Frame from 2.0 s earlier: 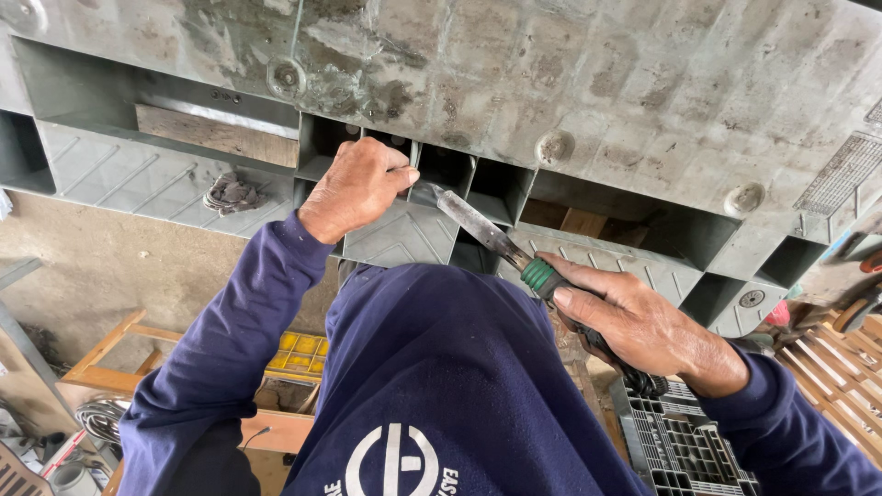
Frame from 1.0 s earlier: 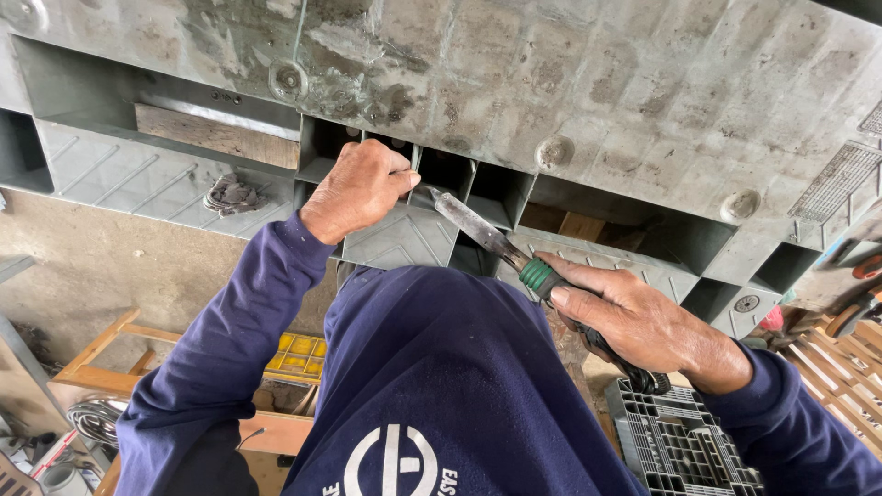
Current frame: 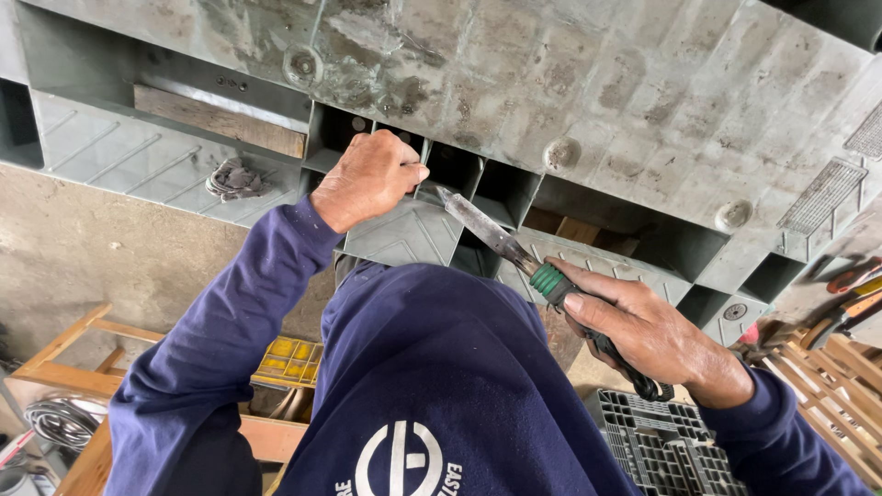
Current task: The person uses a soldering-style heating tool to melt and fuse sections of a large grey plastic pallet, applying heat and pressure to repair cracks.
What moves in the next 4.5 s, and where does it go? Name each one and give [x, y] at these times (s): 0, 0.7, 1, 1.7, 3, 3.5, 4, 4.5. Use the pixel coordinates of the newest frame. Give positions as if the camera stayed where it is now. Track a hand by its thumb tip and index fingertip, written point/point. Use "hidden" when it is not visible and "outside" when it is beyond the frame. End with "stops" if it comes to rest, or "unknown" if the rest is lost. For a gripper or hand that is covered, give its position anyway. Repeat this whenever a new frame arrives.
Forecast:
soldering iron with green and black handle: [536, 271] [534, 278] [542, 274] [541, 278] [523, 281] [526, 277] [536, 268] [552, 280]
right hand: [568, 298]/[546, 259] [563, 304]/[535, 266] [575, 297]/[546, 262] [572, 303]/[537, 262] [545, 312]/[530, 265] [546, 307]/[528, 261] [553, 293]/[535, 248] [578, 315]/[559, 267]

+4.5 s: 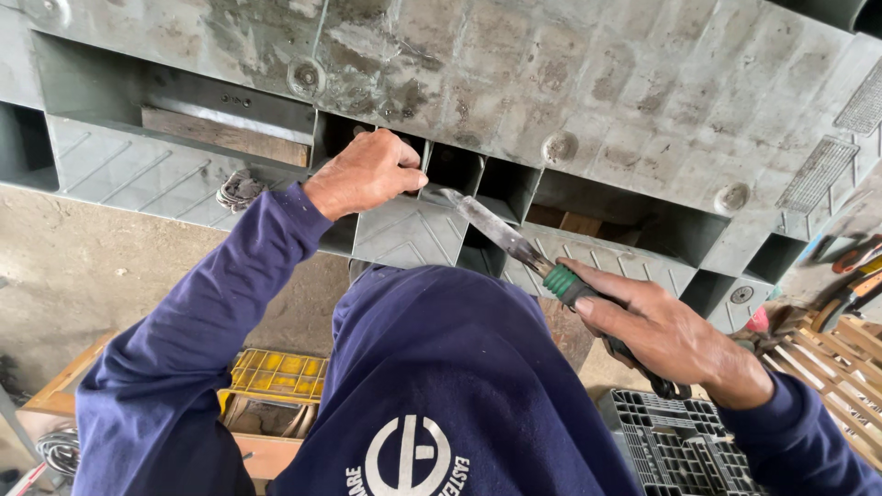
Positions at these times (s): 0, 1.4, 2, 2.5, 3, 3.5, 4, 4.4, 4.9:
soldering iron with green and black handle: [550, 271] [540, 280] [542, 281] [534, 283] [532, 282] [533, 285] [537, 293] [543, 285] [528, 243]
left hand: [421, 181]/[406, 186] [421, 187]/[421, 161] [414, 196]/[423, 177] [411, 193]/[424, 177] [408, 193]/[421, 176] [410, 193]/[424, 175] stops
right hand: [577, 302]/[555, 259] [572, 310]/[550, 271] [572, 310]/[556, 272] [563, 313]/[544, 269] [559, 314]/[540, 266] [567, 321]/[546, 273] [565, 326]/[549, 279] [565, 338]/[554, 259] [593, 290]/[545, 232]

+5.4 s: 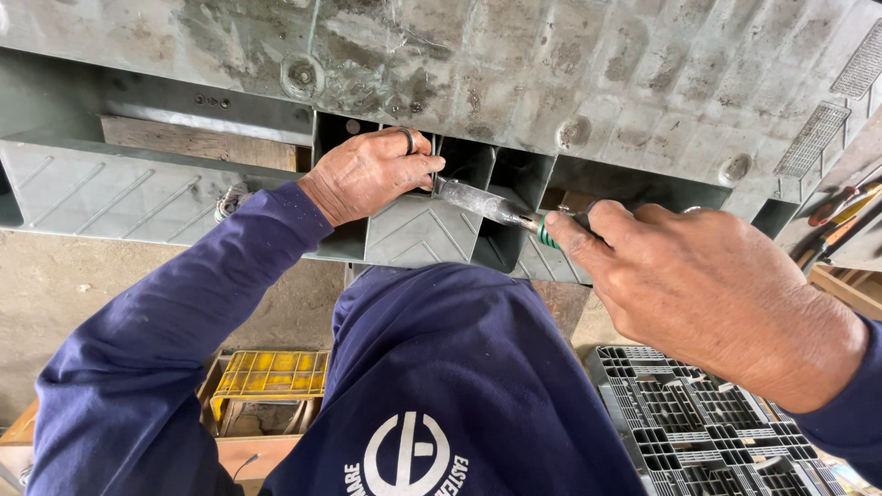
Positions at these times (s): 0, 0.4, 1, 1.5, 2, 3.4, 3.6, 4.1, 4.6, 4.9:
soldering iron with green and black handle: [537, 226] [537, 224] [538, 220] [542, 211] [544, 208] [546, 227] [563, 241] [555, 291] [527, 285] [565, 243]
left hand: [426, 189]/[439, 164] [426, 187]/[439, 166] [429, 189]/[442, 164] [431, 188]/[443, 164] [433, 187]/[445, 144] [434, 189]/[445, 147] [431, 186]/[441, 145] [428, 187]/[443, 142] [405, 149]/[405, 142] [416, 153]/[402, 159]
right hand: [624, 264]/[566, 212] [620, 275]/[569, 219] [621, 265]/[574, 203] [637, 248]/[589, 186] [640, 249]/[598, 183] [660, 275]/[661, 264] [644, 298]/[628, 231] [575, 333]/[567, 296] [559, 318]/[544, 323] [577, 285]/[562, 275]

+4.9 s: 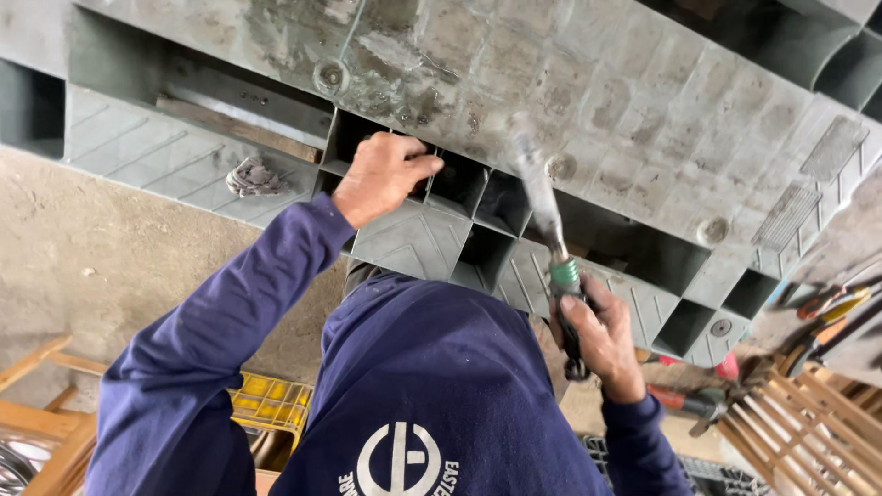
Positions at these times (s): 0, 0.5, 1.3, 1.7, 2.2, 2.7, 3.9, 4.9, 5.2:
soldering iron with green and black handle: [561, 260] [550, 225] [540, 214] [542, 210] [538, 210] [538, 209] [528, 266] [483, 278] [473, 277]
left hand: [433, 163]/[420, 169] [444, 165]/[431, 173] [439, 163]/[433, 163] [443, 153]/[422, 165] [448, 156]/[424, 173] [439, 167]/[439, 169] [434, 176]/[430, 166] [430, 172]/[432, 150] [433, 166]/[437, 149]
right hand: [569, 300]/[556, 293] [549, 262]/[547, 228] [540, 249]/[539, 216] [542, 247]/[541, 213] [538, 249]/[538, 214] [537, 247]/[537, 214] [526, 321]/[548, 266] [501, 317]/[486, 285] [496, 313]/[456, 319]

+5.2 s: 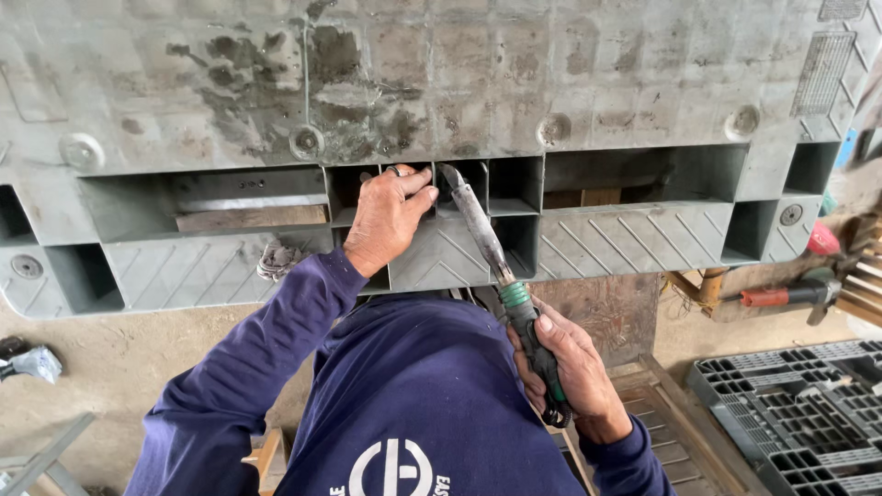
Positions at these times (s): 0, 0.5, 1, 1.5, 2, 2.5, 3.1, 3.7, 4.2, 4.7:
right hand: [542, 310]/[509, 327] [534, 314]/[495, 309] [526, 321]/[492, 296] [529, 323]/[493, 298] [534, 321]/[492, 303] [534, 322]/[491, 306] [530, 325]/[491, 304] [527, 328]/[491, 302] [511, 320]/[503, 285] [535, 312]/[523, 275]

